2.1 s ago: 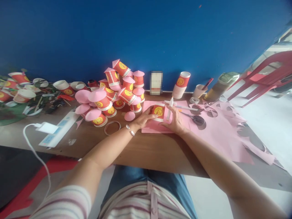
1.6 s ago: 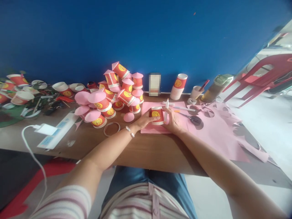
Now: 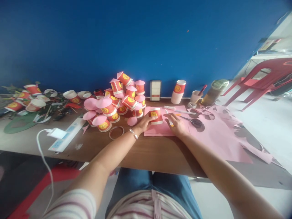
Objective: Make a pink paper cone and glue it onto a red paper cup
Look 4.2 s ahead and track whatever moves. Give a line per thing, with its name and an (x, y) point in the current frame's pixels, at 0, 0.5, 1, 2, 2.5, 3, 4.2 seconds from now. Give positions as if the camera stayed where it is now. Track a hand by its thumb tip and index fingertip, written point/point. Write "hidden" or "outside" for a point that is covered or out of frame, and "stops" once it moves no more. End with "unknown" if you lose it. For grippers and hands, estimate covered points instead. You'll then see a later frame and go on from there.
red paper cup with yellow emblem: (156, 116) (156, 116) (156, 115) (156, 114) (156, 115) (156, 116) (160, 122)
white marker with orange tip: (168, 119) (168, 118) (167, 119) (167, 119) (167, 119) (166, 119) (175, 112)
right hand: (167, 120)/(164, 116) (163, 123)/(163, 120) (164, 123)/(163, 124) (163, 122)/(162, 123) (164, 122)/(162, 123) (164, 123)/(162, 124) (172, 115)/(169, 111)

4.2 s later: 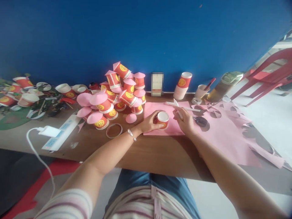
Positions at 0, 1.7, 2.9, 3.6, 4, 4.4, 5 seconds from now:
white marker with orange tip: (178, 109) (163, 99) (169, 106) (176, 103) stops
white marker with teal end: (188, 115) (188, 115) (188, 115) (178, 111) (172, 109) (165, 107) (164, 112)
orange marker cap: hidden (156, 108) (160, 111) (168, 106) stops
teal marker cap: hidden hidden hidden hidden hidden (160, 105) (156, 111)
left hand: (165, 126)/(165, 112) (155, 108)/(154, 109) (158, 111)/(157, 112) (157, 110)/(156, 110) (157, 111)/(155, 109) (157, 111)/(156, 108) (155, 108)/(154, 112)
right hand: (174, 112)/(171, 108) (161, 107)/(162, 111) (165, 114)/(163, 117) (175, 109)/(175, 110) (188, 108)/(187, 110) (166, 107)/(165, 110) (166, 112)/(164, 112)

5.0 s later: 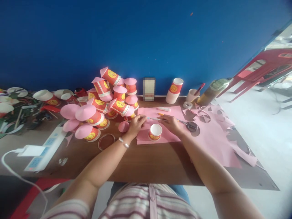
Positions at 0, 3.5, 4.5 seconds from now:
red paper cup with yellow emblem: (155, 132) (151, 118) (157, 114)
white marker with teal end: (157, 120) (166, 121) (172, 116)
left hand: (148, 117)/(147, 119) (143, 111)/(149, 117) (149, 116)/(151, 115)
right hand: (159, 120)/(157, 120) (163, 123)/(158, 121) (166, 118)/(165, 116)

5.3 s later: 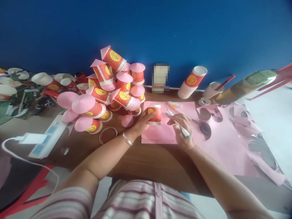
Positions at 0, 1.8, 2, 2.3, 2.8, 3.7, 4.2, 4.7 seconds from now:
white marker with teal end: (180, 125) (177, 137) (178, 137) (178, 138) (176, 139) stops
right hand: (175, 125)/(169, 118) (165, 129)/(165, 133) stops

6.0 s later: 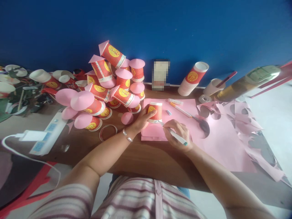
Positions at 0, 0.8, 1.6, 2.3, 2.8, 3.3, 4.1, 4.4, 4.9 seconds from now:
white marker with teal end: (178, 137) (174, 129) (176, 133) (178, 130) (178, 132) stops
right hand: (165, 128)/(164, 129) (165, 125)/(163, 120) (163, 127)/(162, 128) (166, 123)/(165, 125) (166, 126)/(164, 126) (165, 125)/(163, 126) stops

